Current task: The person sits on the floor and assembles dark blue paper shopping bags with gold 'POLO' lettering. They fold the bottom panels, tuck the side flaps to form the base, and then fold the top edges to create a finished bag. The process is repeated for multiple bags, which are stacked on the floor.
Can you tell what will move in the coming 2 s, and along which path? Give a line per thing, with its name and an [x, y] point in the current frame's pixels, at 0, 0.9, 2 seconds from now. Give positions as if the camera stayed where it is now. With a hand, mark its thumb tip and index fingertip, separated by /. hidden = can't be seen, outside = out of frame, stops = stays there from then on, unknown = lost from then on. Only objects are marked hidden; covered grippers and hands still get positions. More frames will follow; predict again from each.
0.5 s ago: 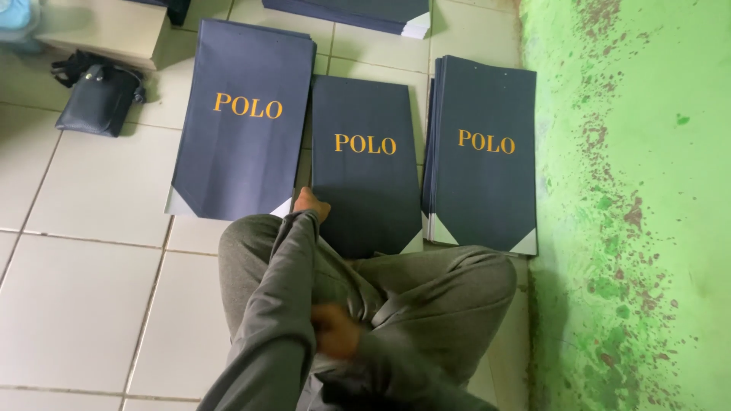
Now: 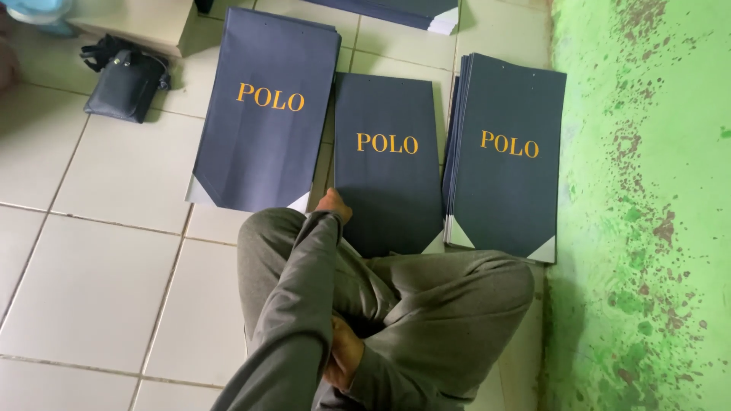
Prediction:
dark blue POLO paper bag: [387, 164] [384, 146] [409, 129]
left hand: [343, 211]/[336, 202] [343, 177]/[339, 168] [355, 181]/[348, 157]
right hand: [308, 332]/[297, 322] [431, 204]/[444, 192] [435, 201]/[439, 200]

